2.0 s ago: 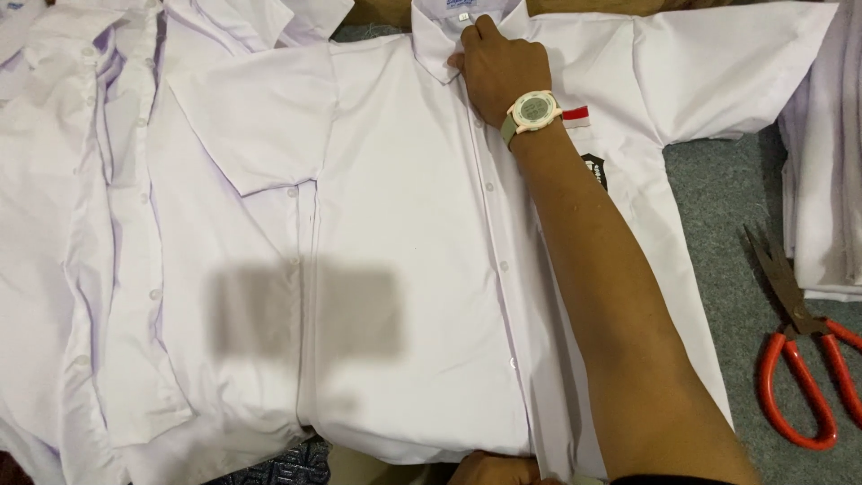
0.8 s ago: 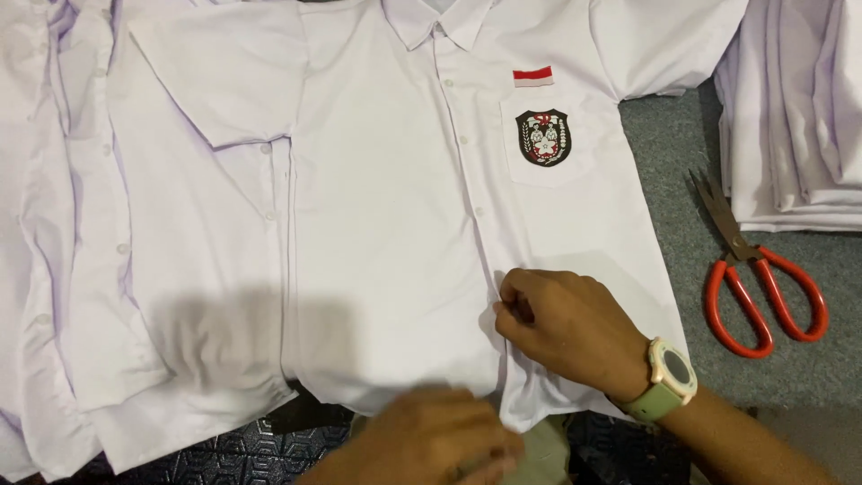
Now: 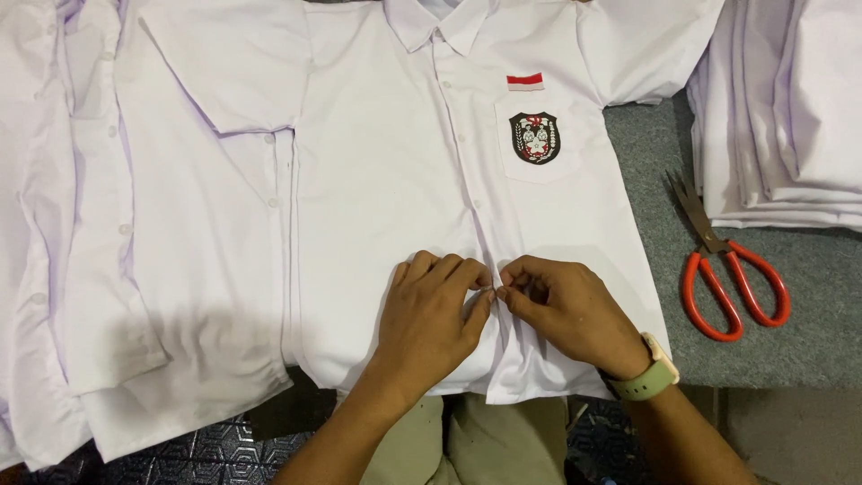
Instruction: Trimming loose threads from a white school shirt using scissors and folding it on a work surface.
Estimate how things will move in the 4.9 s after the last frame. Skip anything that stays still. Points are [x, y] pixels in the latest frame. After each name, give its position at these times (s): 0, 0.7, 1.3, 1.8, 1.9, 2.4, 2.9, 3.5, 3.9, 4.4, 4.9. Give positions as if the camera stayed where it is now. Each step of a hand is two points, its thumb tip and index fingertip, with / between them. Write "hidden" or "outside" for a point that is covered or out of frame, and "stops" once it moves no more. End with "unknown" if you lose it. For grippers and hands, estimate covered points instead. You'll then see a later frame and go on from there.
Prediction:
left hand: [488, 295]/[485, 289] [486, 290]/[488, 274] [479, 286]/[482, 275] [474, 288]/[482, 274] [476, 289]/[482, 274] [476, 290]/[482, 274] [476, 288]/[480, 277] [463, 287]/[488, 276] [473, 282]/[484, 277] [472, 285]/[478, 282] [477, 300]/[472, 288]
right hand: [502, 291]/[502, 289] [502, 286]/[502, 285] [502, 289]/[498, 284] [496, 288]/[498, 280] [495, 290]/[498, 279] [501, 291]/[500, 282] [497, 292]/[500, 284] [491, 296]/[490, 285] [487, 297]/[490, 292] [492, 292]/[493, 286] [482, 283]/[501, 303]

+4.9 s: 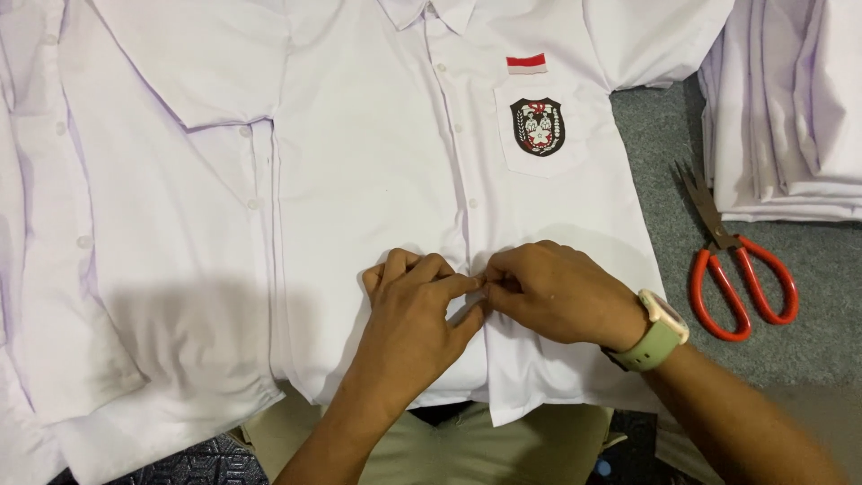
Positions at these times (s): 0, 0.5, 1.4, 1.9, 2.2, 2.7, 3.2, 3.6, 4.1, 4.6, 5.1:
left hand: [479, 305]/[473, 291] [482, 305]/[474, 291] [470, 301]/[475, 282] [472, 299]/[473, 293] [469, 300]/[472, 293] [475, 296]/[472, 293] [475, 297]/[471, 292] [480, 298]/[471, 292] [492, 317]/[475, 284] [331, 350]/[314, 354] [296, 391]/[297, 442]
right hand: [484, 286]/[504, 306] [487, 282]/[504, 303] [506, 304]/[490, 297] [507, 307]/[491, 299] [506, 299]/[503, 298] [505, 289]/[492, 284] [514, 295]/[492, 289] [504, 283]/[496, 283] [521, 303]/[521, 275] [646, 358]/[686, 370] [701, 334]/[695, 344]

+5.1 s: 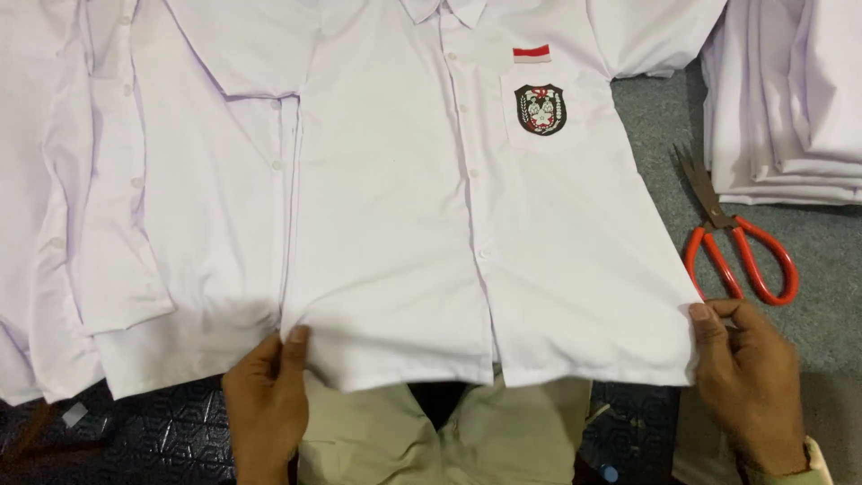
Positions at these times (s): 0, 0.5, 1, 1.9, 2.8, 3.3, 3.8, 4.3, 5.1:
left hand: [301, 331]/[299, 377] [311, 354]/[324, 355] [351, 376]/[352, 359] [495, 407]/[501, 409] [187, 7]/outside outside outside outside [474, 109]/[453, 138]
right hand: [695, 309]/[691, 321] [671, 330]/[676, 369] [563, 348]/[565, 341] [536, 355]/[524, 289] outside outside [496, 4]/outside outside [456, 48]/[450, 29]

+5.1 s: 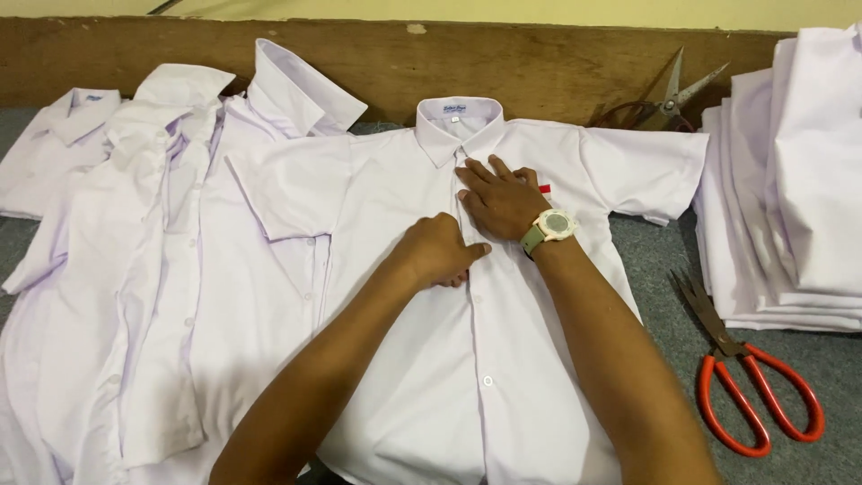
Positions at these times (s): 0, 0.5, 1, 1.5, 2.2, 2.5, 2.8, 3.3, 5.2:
left hand: [480, 247]/[463, 271] [478, 285]/[473, 303] [444, 198]/[437, 183] [411, 174]/[386, 150] [435, 177]/[412, 155] [401, 171]/[376, 148] [487, 197]/[482, 155] [501, 295]/[506, 253] [446, 451]/[462, 430]
right hand: [463, 192]/[459, 174] [451, 194]/[453, 168] [495, 178]/[494, 162] [524, 165]/[536, 147] [508, 171]/[524, 149] [558, 161]/[565, 145] [520, 173]/[521, 153] [516, 164]/[528, 147] [518, 170]/[527, 149]

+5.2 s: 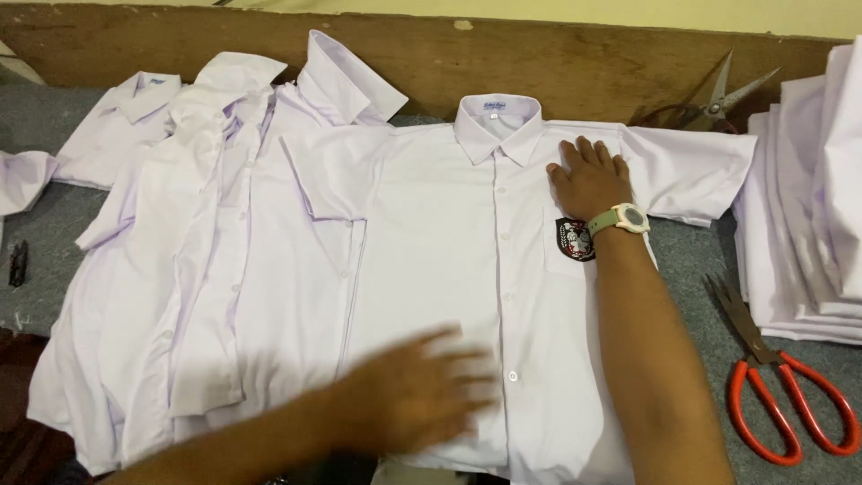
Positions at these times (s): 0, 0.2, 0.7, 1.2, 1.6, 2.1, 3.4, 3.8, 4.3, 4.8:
left hand: [471, 425]/[488, 408] [464, 224]/[460, 191] [412, 151]/[389, 136] [473, 166]/[461, 137] [514, 182]/[508, 144] [528, 213]/[517, 172] [506, 136]/[501, 130] [557, 156]/[562, 129] [602, 200]/[596, 157] [637, 269]/[622, 224]
right hand: [554, 168]/[563, 148] [551, 165]/[563, 145] [553, 165]/[565, 146] [534, 169]/[546, 147] [554, 170]/[561, 150] [572, 165]/[588, 146] [542, 172]/[555, 148] [607, 149]/[592, 143] [642, 126]/[633, 118] [628, 170]/[616, 160]

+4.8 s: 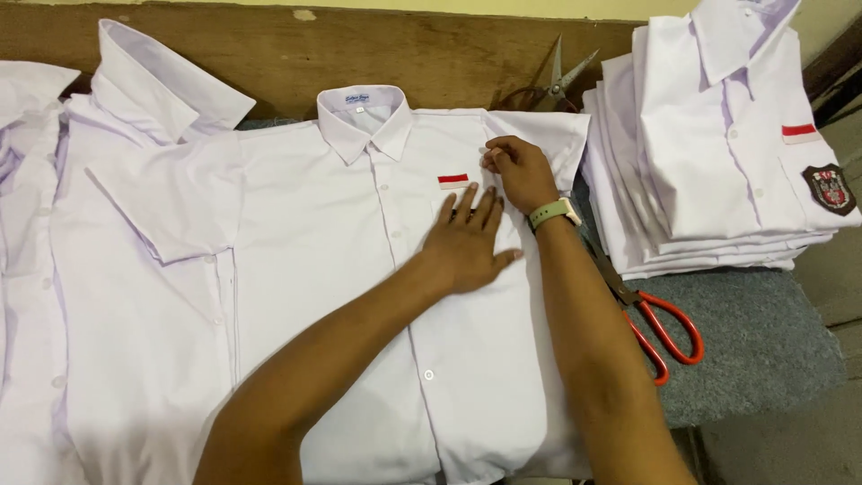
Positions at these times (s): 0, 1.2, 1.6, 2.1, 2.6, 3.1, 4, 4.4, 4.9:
left hand: [520, 248]/[500, 206] [571, 455]/[602, 393] [568, 460]/[596, 390] [521, 284]/[520, 247] [536, 361]/[543, 305] [566, 410]/[589, 372] [572, 458]/[595, 399] [569, 453]/[583, 418] [482, 274]/[455, 223]
right hand: [497, 152]/[484, 144] [510, 191]/[542, 203] [510, 189]/[542, 176] [513, 187]/[532, 180] [516, 184]/[537, 175] [510, 185]/[529, 181] stops

